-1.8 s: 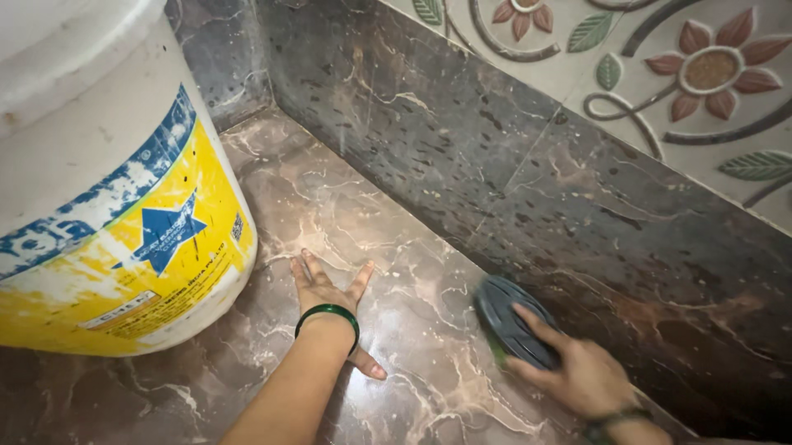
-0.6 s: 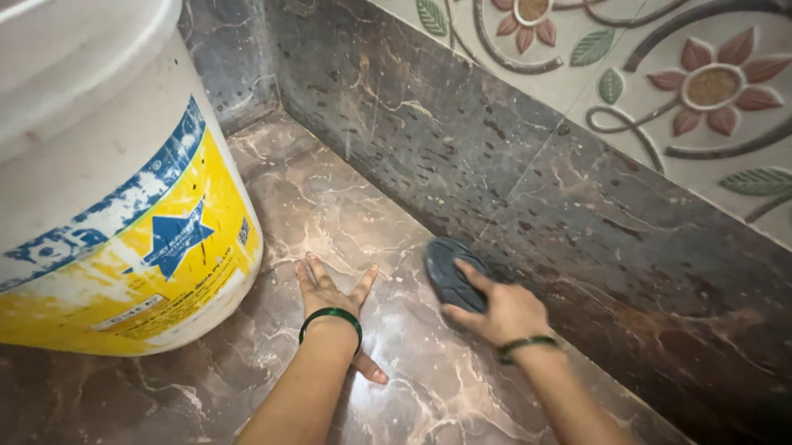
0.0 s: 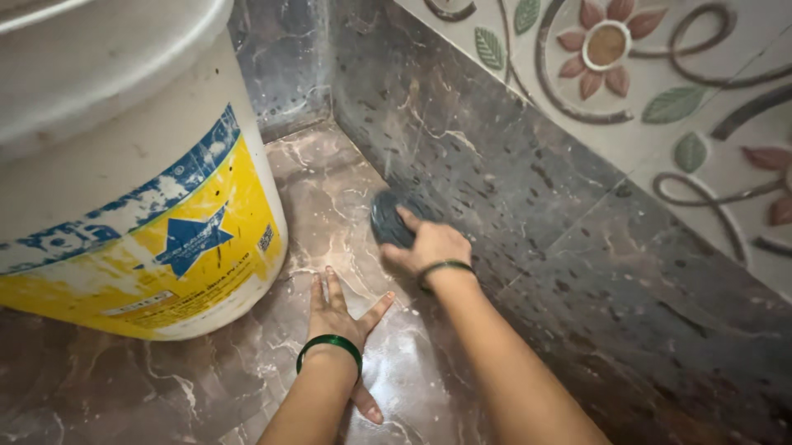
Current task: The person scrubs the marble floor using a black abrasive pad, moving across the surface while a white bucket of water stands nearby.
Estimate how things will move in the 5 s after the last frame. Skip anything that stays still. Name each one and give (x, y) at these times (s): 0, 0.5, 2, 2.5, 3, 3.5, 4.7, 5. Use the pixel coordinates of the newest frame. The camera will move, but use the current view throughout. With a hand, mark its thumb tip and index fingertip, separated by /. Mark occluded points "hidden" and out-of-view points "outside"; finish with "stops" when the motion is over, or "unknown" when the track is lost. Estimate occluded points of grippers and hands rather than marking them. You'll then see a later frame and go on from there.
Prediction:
black oval scrub brush: (395, 220) (405, 222) (366, 186) (368, 188) (368, 197) (371, 206) (447, 277) (403, 224)
left hand: (367, 426)/(391, 291) (369, 420)/(395, 289) (362, 402)/(393, 291) (359, 400)/(393, 293) (363, 413)/(393, 293) stops
right hand: (386, 259)/(402, 212) (393, 254)/(413, 212) (353, 218)/(374, 179) (352, 221)/(374, 182) (355, 231)/(377, 189) (356, 239)/(378, 198) (429, 310)/(448, 254) (389, 260)/(408, 214)

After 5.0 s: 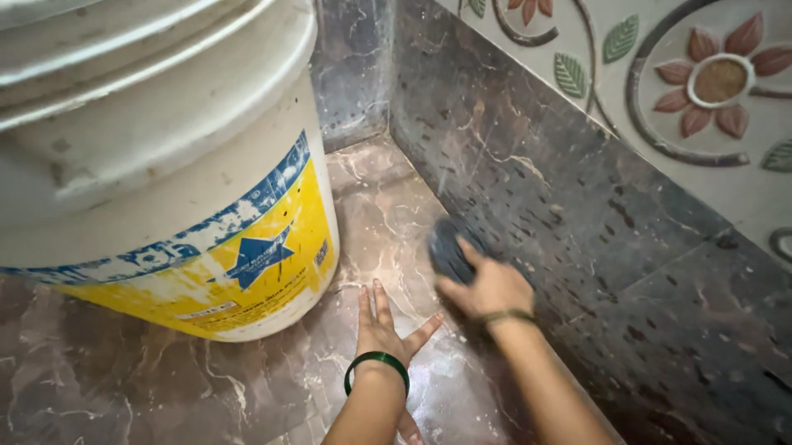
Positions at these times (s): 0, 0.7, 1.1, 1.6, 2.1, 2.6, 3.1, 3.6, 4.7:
black oval scrub brush: (457, 252) (491, 320) (484, 336) (489, 326) (518, 425) (501, 425) (480, 371) (476, 375) (425, 255)
left hand: (404, 444)/(440, 314) (389, 416)/(435, 320) outside/(433, 317) outside/(430, 314) outside/(434, 313) (390, 436)/(428, 307) (399, 311)/(405, 276) (385, 350)/(394, 278) (393, 365)/(375, 259)
right hand: (439, 288)/(462, 241) (470, 358)/(499, 307) (466, 386)/(497, 330) (461, 363)/(502, 317) outside/(530, 397) outside/(510, 394) (444, 409)/(493, 355) (446, 409)/(487, 357) (409, 289)/(430, 244)

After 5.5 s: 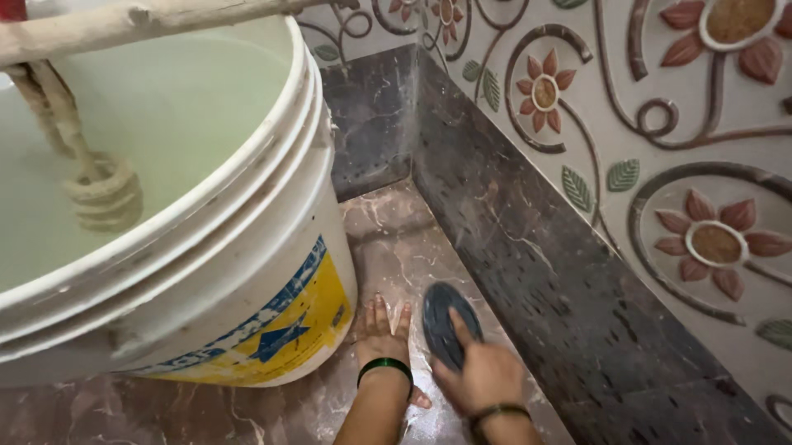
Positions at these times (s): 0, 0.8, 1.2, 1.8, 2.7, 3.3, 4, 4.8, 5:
black oval scrub brush: (450, 328) (411, 240) (378, 243) (367, 232) (406, 286) (385, 350) (375, 301) (387, 296) (414, 393)
left hand: (421, 413)/(403, 300) (417, 435)/(396, 323) (410, 426)/(395, 322) (397, 374)/(401, 330) (419, 440)/(394, 338) outside/(383, 420) outside/(381, 424) outside/(380, 427) outside/(382, 427)
right hand: (430, 353)/(451, 301) (393, 275)/(411, 234) (382, 270)/(397, 224) (376, 256)/(390, 217) (403, 327)/(410, 274) (374, 393)/(387, 335) (361, 345)/(382, 295) (374, 337)/(392, 288) (408, 441)/(415, 369)

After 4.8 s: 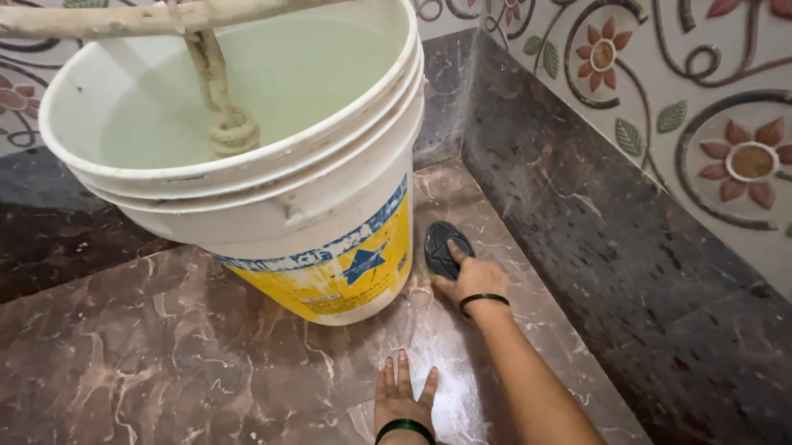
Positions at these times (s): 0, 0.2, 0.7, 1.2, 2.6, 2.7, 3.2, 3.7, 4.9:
black oval scrub brush: (448, 252) (470, 337) (450, 247) (485, 252) (525, 264) (517, 265) (522, 298) (487, 211) (478, 290)
left hand: (433, 422)/(434, 370) (428, 409)/(436, 370) (439, 433)/(433, 373) (447, 403)/(429, 336) (434, 394)/(413, 324) (434, 395)/(412, 324) (442, 395)/(410, 329) (433, 398)/(409, 340) (431, 395)/(407, 323)
right hand: (435, 287)/(452, 247) (463, 377)/(471, 318) (437, 284)/(452, 241) (459, 291)/(480, 246) (493, 300)/(515, 260) (487, 300)/(511, 261) (505, 328)/(525, 285) (467, 237)/(489, 206) (466, 327)/(482, 283)

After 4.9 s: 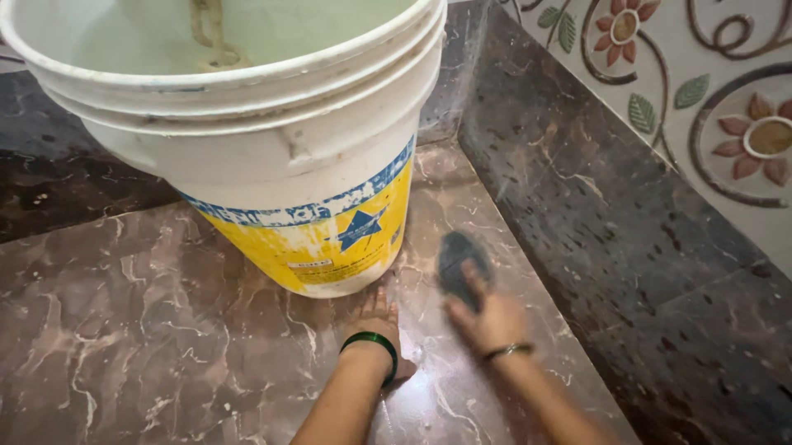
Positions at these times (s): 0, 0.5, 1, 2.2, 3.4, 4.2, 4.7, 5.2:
black oval scrub brush: (463, 269) (440, 282) (436, 308) (437, 318) (369, 327) (390, 369) (273, 325) (245, 301)
left hand: (412, 371)/(390, 301) (408, 377)/(385, 304) (402, 380)/(383, 306) (318, 408)/(280, 330) (311, 407)/(236, 326) (251, 399)/(198, 327) (249, 407)/(196, 331) (247, 400)/(196, 322)
right hand: (450, 305)/(467, 263) (433, 314)/(448, 268) (436, 343)/(449, 293) (454, 364)/(428, 311) (389, 368)/(359, 318) (396, 409)/(377, 347) (281, 368)/(273, 310) (251, 341)/(248, 290)

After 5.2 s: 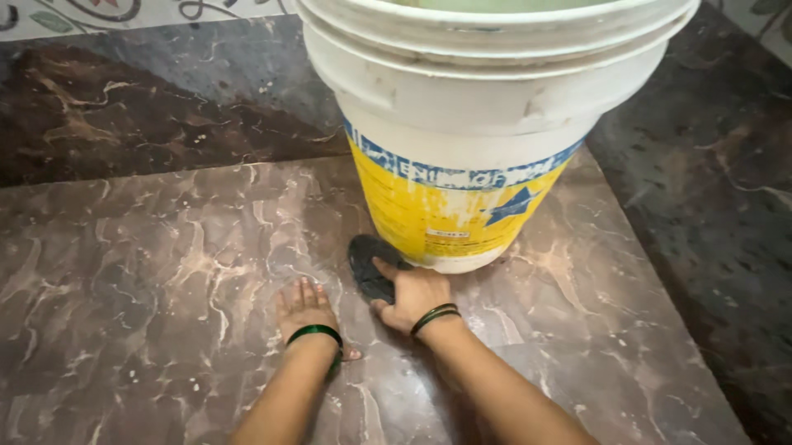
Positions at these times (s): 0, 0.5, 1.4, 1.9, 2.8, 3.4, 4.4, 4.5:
black oval scrub brush: (376, 269) (372, 272) (358, 274) (358, 251) (511, 347) (473, 350) (572, 345) (516, 389)
left hand: (357, 362)/(318, 281) (338, 362)/(334, 260) (344, 332)/(323, 267) (336, 306)/(325, 273) (354, 372)/(323, 272) (499, 400)/(474, 315) (554, 393)/(595, 343) (503, 424)/(550, 380)
right hand: (378, 307)/(379, 260) (369, 308)/(374, 262) (343, 302)/(360, 255) (337, 285)/(361, 239) (469, 370)/(515, 339) outside outside outside

